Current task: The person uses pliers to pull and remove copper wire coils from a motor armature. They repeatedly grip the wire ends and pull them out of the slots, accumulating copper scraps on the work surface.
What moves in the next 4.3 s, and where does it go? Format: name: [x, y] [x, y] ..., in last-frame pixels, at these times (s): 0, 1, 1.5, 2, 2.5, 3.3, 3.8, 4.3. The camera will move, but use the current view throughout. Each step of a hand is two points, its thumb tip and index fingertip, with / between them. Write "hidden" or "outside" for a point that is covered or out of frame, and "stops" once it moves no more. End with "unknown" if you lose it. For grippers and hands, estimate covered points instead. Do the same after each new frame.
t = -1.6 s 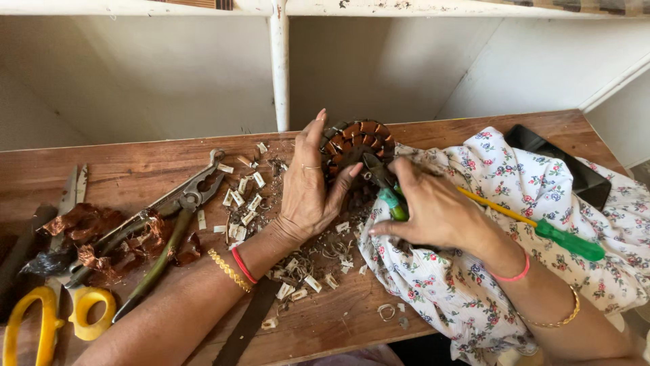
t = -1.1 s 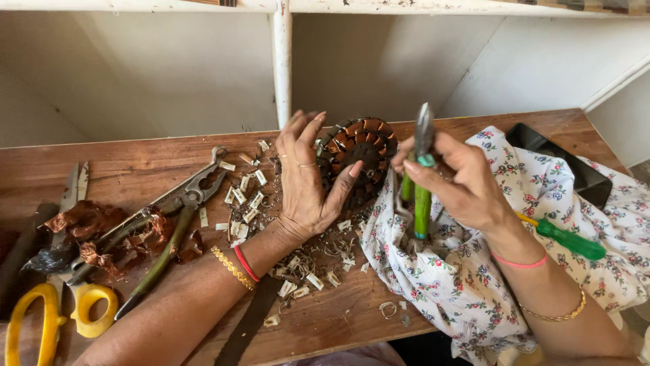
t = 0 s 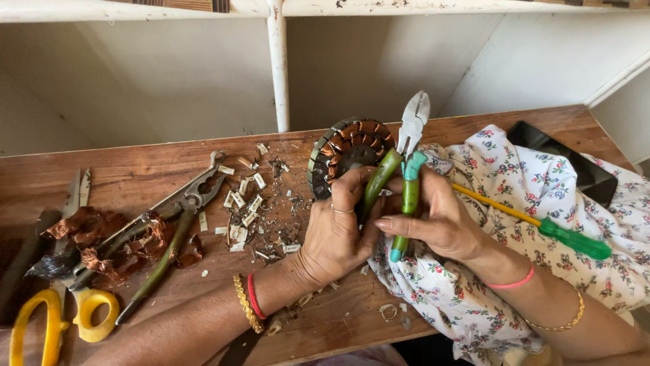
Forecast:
green-handled cutting pliers: [402, 165] [405, 145] [410, 133] [406, 151] [408, 147] [387, 178] stops
left hand: [375, 211]/[360, 170] [395, 224]/[382, 195] [404, 225]/[378, 189] [347, 165]/[329, 139] [339, 167]/[324, 142] [340, 170]/[322, 150] [341, 167]/[322, 144] [341, 169]/[327, 140]
right hand: [385, 222]/[377, 176] [401, 199]/[414, 145] [413, 203]/[409, 171] [409, 211]/[421, 204] [417, 196]/[393, 179] [402, 222]/[386, 200] [398, 219]/[385, 202] [397, 218]/[391, 203]

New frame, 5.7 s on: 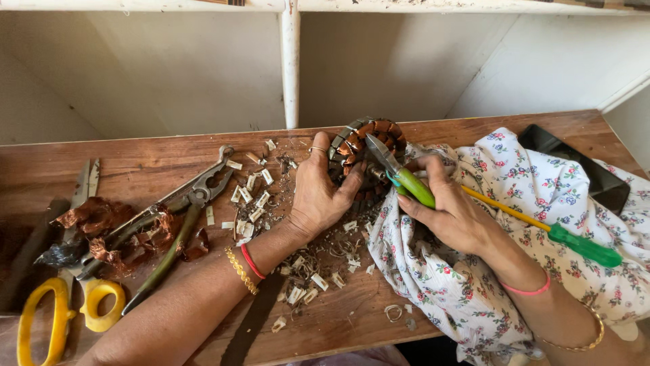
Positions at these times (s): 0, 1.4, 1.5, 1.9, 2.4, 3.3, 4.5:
green-handled cutting pliers: [402, 177] [413, 179] [432, 175] [409, 181] stops
right hand: [401, 198]/[413, 170] [417, 210]/[411, 210] [436, 208]/[432, 198] [429, 221]/[417, 212] [419, 217]/[405, 212] [414, 216]/[409, 213] [397, 202]/[411, 211]

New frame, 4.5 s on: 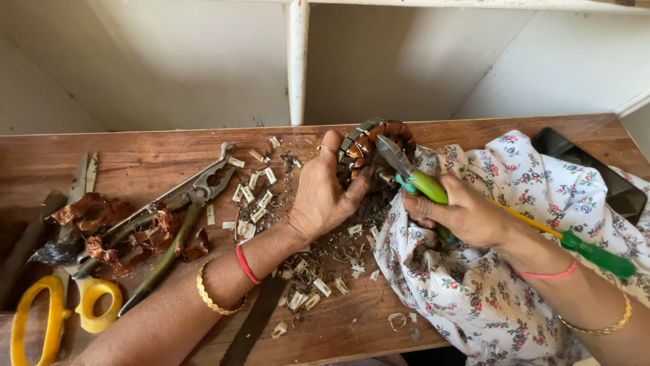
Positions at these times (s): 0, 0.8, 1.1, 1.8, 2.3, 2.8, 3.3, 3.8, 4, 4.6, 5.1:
green-handled cutting pliers: [414, 180] [430, 181] [432, 182] [427, 187] [446, 181] [426, 188] [425, 184] [423, 184] stops
left hand: [364, 172]/[343, 145] [367, 177]/[352, 148] [365, 179]/[354, 150] [367, 177]/[352, 149] [369, 179]/[355, 152] [371, 178]/[354, 149] [369, 175]/[351, 145] [369, 176]/[348, 150] stops
right hand: [405, 205]/[420, 215] [436, 210]/[428, 211] [451, 198]/[418, 209] [428, 216]/[439, 212] [462, 207]/[446, 215] [452, 223]/[439, 214] [448, 228]/[424, 213] [445, 226]/[421, 211] [443, 222]/[422, 210] [436, 225]/[418, 214] [432, 222]/[421, 214]

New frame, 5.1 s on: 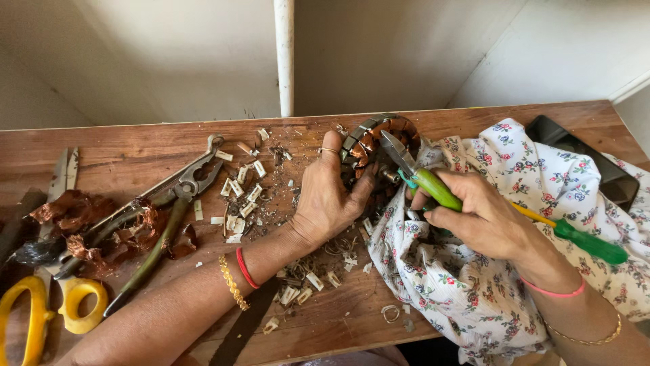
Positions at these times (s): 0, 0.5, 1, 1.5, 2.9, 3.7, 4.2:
right hand: [430, 218]/[418, 210] [412, 197]/[425, 167] [395, 218]/[414, 201] [396, 208]/[413, 201] [456, 223]/[440, 216] [426, 219]/[418, 217] [423, 222]/[419, 219]

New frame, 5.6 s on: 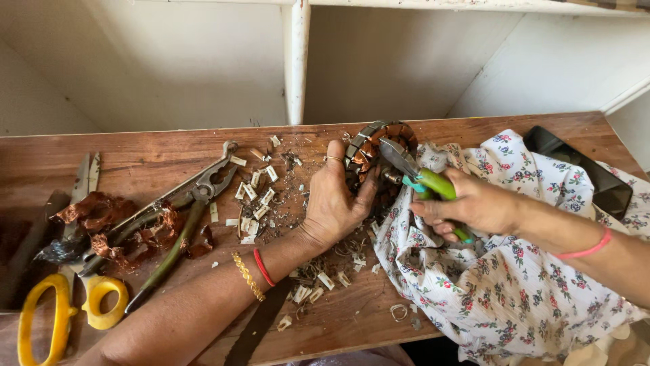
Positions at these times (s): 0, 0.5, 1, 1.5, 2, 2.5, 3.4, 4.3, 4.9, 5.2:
green-handled cutting pliers: [420, 180] [437, 174] [431, 191] [425, 181] [419, 184] [418, 184] [427, 178] [425, 175] [434, 171] [438, 171]
right hand: [414, 212]/[424, 216] [451, 191]/[445, 204] [464, 236]/[438, 196] [445, 227]/[426, 215] [440, 228]/[419, 218] [434, 226]/[417, 221] [442, 214]/[431, 213] [415, 201]/[428, 213] [429, 203]/[450, 210] [450, 199]/[429, 195]

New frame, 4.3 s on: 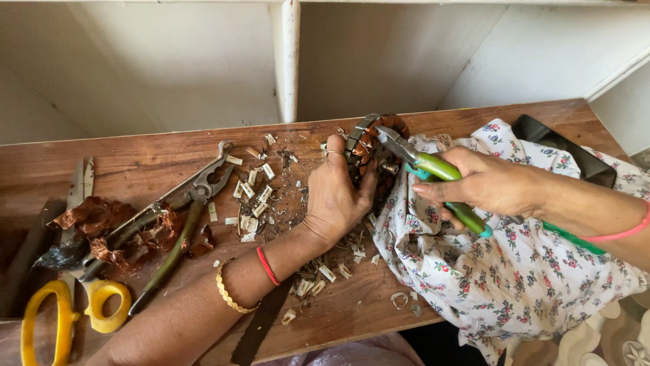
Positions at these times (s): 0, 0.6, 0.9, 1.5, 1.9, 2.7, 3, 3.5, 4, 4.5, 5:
green-handled cutting pliers: [422, 166] [432, 161] [435, 161] [435, 174] [421, 176] [417, 174] [422, 168] [429, 153] [427, 160] [424, 162] [461, 141]
right hand: [414, 191]/[427, 202] [428, 192]/[449, 198] [449, 187]/[427, 185] [458, 215]/[437, 208] [440, 218]/[422, 212] [436, 214]/[415, 206] [443, 204]/[426, 203] [450, 183]/[446, 185] [436, 183]/[446, 172] [414, 184]/[431, 195] [463, 166]/[454, 161]

